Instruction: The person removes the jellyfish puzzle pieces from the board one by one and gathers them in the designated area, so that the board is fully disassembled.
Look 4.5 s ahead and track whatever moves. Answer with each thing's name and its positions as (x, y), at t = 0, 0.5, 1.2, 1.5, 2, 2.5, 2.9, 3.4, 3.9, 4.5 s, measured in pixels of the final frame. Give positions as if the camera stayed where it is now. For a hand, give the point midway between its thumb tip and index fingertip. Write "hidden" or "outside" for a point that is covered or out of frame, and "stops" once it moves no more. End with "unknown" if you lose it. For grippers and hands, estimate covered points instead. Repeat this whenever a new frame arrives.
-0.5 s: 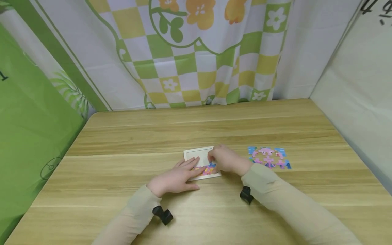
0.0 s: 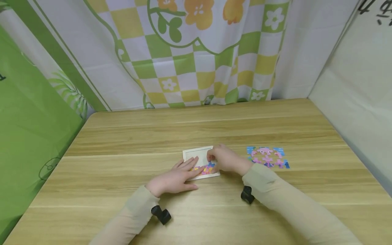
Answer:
yellow and blue corner puzzle piece: (211, 169) (212, 168) (214, 172) (220, 173) (245, 174) (273, 177) (285, 173) (288, 176) stops
right hand: (213, 168) (213, 167) (214, 166) (221, 167) (246, 169) (273, 171) (286, 167) (288, 171) stops

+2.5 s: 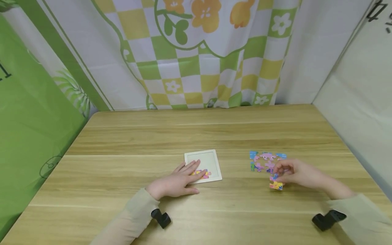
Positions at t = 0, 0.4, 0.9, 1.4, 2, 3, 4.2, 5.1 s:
yellow and blue corner puzzle piece: (276, 183) (289, 179) (292, 183) stops
right hand: (276, 176) (290, 174) (291, 177) (291, 179) (291, 179) (290, 178) (221, 170) (208, 177)

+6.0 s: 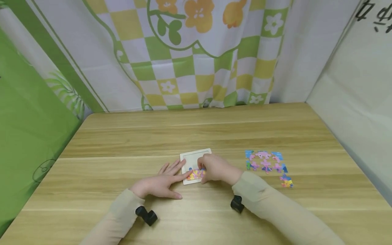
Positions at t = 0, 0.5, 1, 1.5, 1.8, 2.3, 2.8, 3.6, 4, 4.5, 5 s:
pink and orange edge puzzle piece: (200, 174) (200, 174) (199, 172) (198, 171) (200, 169) (220, 173) (243, 175) (280, 185) (278, 183) (278, 184) (271, 178)
right hand: (205, 177) (205, 177) (204, 174) (207, 174) (206, 171) (223, 174) (244, 176) (268, 176) (276, 181) (274, 183) (270, 178)

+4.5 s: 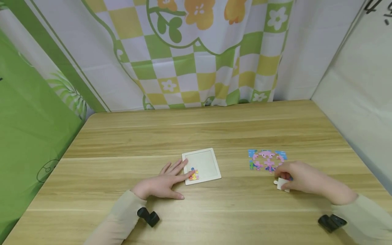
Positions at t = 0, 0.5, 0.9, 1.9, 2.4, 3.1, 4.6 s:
pink and orange edge puzzle piece: (282, 184) (275, 178) (274, 180) (270, 183) (273, 185) stops
right hand: (278, 183) (274, 179) (274, 183) (271, 185) (262, 176) (223, 172) (196, 173)

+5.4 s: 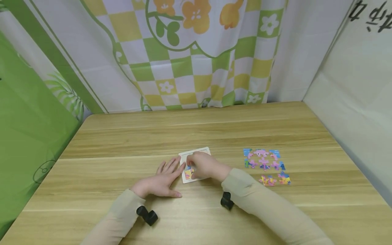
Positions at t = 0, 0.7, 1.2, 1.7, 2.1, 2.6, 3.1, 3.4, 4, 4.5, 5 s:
yellow and red corner puzzle piece with blue tab: (189, 173) (189, 173) (196, 173) (209, 177) (229, 174) (245, 176) (251, 178) stops
right hand: (193, 172) (192, 170) (198, 169) (212, 174) (231, 172) (247, 173) (252, 175) stops

